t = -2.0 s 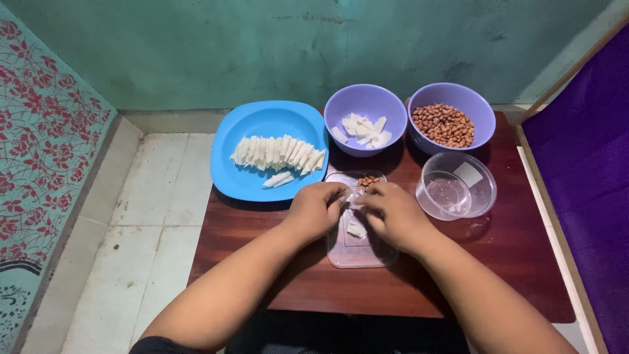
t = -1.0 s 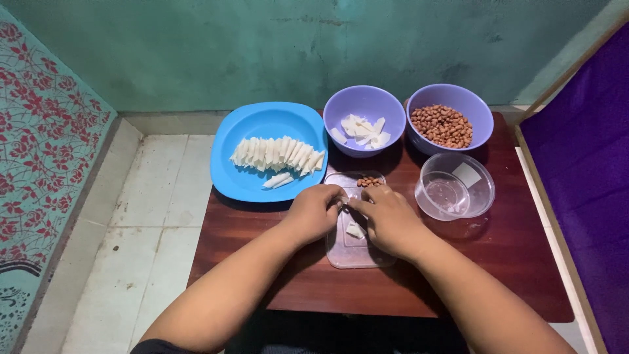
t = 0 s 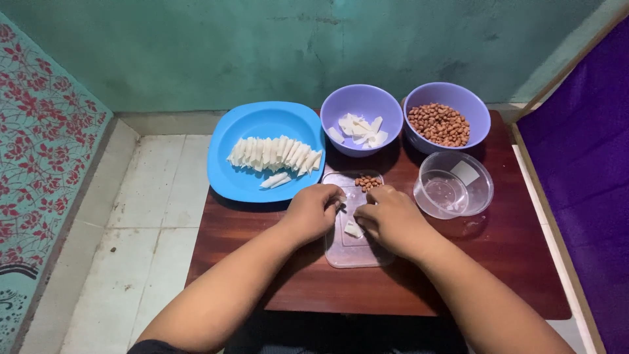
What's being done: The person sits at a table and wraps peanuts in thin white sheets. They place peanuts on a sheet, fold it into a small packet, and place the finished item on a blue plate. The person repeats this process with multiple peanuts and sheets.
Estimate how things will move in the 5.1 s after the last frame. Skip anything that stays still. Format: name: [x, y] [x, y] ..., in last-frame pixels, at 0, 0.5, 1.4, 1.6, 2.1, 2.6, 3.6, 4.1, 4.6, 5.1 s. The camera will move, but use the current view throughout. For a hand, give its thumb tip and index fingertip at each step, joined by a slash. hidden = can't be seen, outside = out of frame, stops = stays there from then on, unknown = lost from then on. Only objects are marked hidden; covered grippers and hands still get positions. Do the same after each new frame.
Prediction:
thin white sheet: [341, 205] [346, 203] [346, 204] [346, 203] [347, 202] [349, 202] [357, 208] [352, 203] [367, 222] [362, 225]
left hand: [335, 202]/[342, 196] [334, 207]/[347, 199] [333, 207]/[347, 200] [333, 208]/[346, 199] [334, 206]/[346, 197] [341, 203]/[350, 197] [349, 203]/[350, 194] [341, 199]/[343, 194] [354, 226]/[356, 215] [349, 226]/[350, 219]
right hand: [364, 221]/[362, 218] [386, 217]/[385, 220] [396, 215]/[393, 217] [394, 213]/[387, 213] [390, 211]/[377, 202] [393, 212]/[387, 207] [363, 210]/[364, 204] [360, 235]/[363, 229] [384, 219]/[380, 214] [371, 228]/[365, 222]

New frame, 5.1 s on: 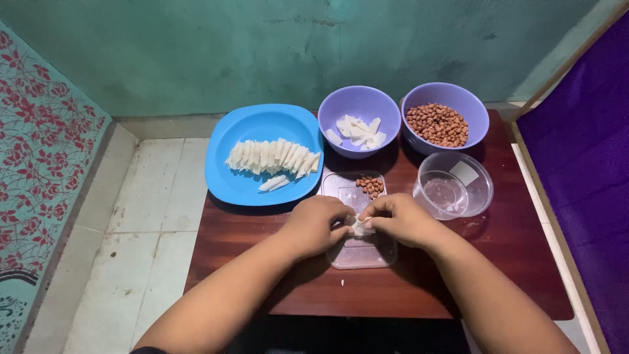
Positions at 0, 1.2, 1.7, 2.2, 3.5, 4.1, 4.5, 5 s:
bunch of thin white sheets: [360, 132] [360, 132] [360, 132] [360, 132] [347, 119] [351, 109] [345, 175] [345, 179]
left hand: [347, 227]/[348, 221] [348, 229]/[349, 219] [355, 228]/[354, 214] [353, 231]/[350, 221] [338, 182]/[342, 167] [359, 224]/[358, 215] [338, 197]/[332, 200] [337, 186]/[332, 185]
right hand: [369, 229]/[363, 223] [367, 239]/[366, 236] [365, 230]/[364, 228] [367, 232]/[367, 226] [352, 140]/[336, 116] [351, 109]/[349, 111] [343, 178]/[338, 173] [361, 156]/[349, 151]

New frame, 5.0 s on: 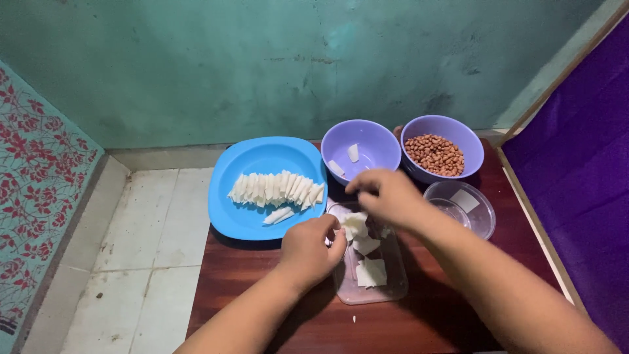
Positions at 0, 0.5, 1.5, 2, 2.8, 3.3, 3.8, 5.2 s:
thin white sheet: [336, 168] [336, 168] [344, 166] [349, 219] [371, 254] [368, 266] [370, 277] [375, 291]
left hand: [341, 232]/[336, 230] [345, 232]/[339, 231] [343, 231]/[338, 226] [330, 224]/[329, 203] [356, 254]/[355, 251] [354, 269]/[357, 257] [360, 278]/[359, 264] [363, 275]/[365, 270]
right hand: [363, 200]/[350, 195] [342, 174]/[331, 159] [350, 166]/[347, 163] [347, 227]/[343, 222] [374, 259]/[366, 235] [375, 273]/[375, 262] [379, 284]/[380, 275] [382, 278]/[378, 270]

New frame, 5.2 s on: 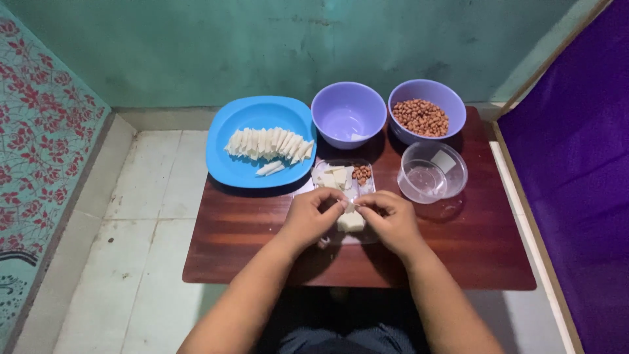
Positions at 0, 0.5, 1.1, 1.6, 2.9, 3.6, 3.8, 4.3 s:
thin white sheet: [350, 206] [348, 214] [350, 222] [347, 218] hidden hidden hidden hidden
thin white sheet: hidden hidden hidden hidden [330, 201] [344, 210] [346, 212] [345, 219]
left hand: [341, 208]/[343, 204] [339, 216]/[342, 210] [340, 221]/[342, 217] [322, 193]/[323, 187] [325, 189]/[326, 195] [338, 211]/[339, 202] [335, 210]/[336, 204] [338, 217]/[338, 213]
right hand: [359, 212]/[355, 205] [360, 223]/[353, 219] [359, 224]/[353, 221] [350, 197]/[350, 192] [334, 206]/[332, 203] [348, 213]/[356, 197] [353, 211]/[356, 200] [352, 218]/[352, 216]

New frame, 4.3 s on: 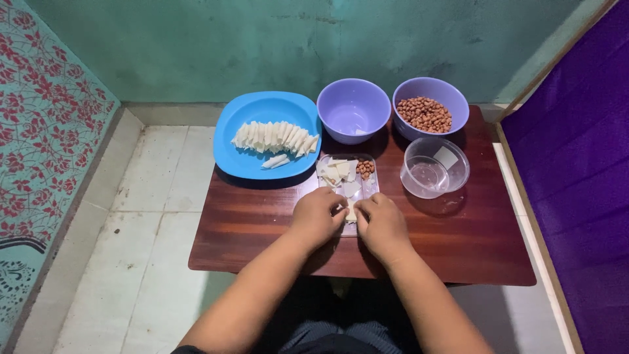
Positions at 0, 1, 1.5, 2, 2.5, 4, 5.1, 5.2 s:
thin white sheet: hidden [329, 184] [354, 183] [353, 202] [353, 209] [354, 212] hidden hidden
thin white sheet: hidden hidden hidden hidden hidden [346, 190] [351, 213] [351, 212]
left hand: [344, 211]/[344, 207] [324, 195]/[324, 189] [327, 188]/[326, 174] [343, 207]/[345, 197] [345, 214]/[345, 201] [339, 190]/[338, 184] [346, 212]/[347, 209] [345, 213]/[346, 209]
right hand: [357, 212]/[358, 210] [332, 184]/[333, 184] [361, 172]/[359, 169] [366, 201]/[364, 196] [359, 212]/[360, 205] [354, 199]/[354, 188] [355, 211]/[357, 210] [354, 212]/[353, 210]

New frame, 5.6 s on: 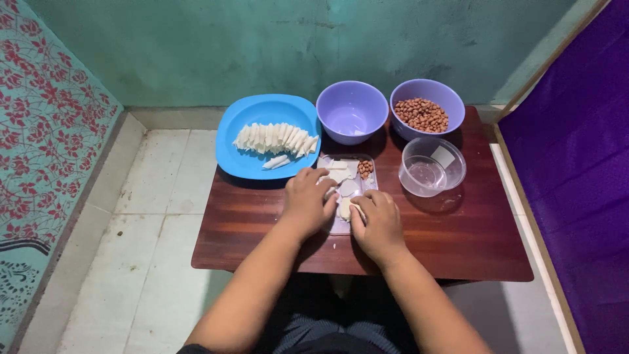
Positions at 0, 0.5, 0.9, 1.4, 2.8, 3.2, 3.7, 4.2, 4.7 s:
thin white sheet: hidden [338, 183] [348, 201] [351, 208] [352, 210] [352, 210] hidden hidden hidden
thin white sheet: hidden hidden hidden hidden [349, 175] [348, 181] [354, 211] [355, 207] [348, 208]
left hand: [336, 196]/[334, 185] [340, 191]/[340, 174] [342, 204]/[341, 185] [343, 208]/[344, 190] [324, 185]/[325, 179] [339, 189]/[336, 175] [340, 206]/[344, 196] stops
right hand: [351, 207]/[351, 202] [358, 203]/[358, 196] [358, 207]/[365, 182] [356, 208]/[359, 195] [357, 171]/[357, 168] [360, 182]/[356, 180] [368, 213]/[365, 207] [366, 206]/[364, 196] [356, 209]/[355, 203]

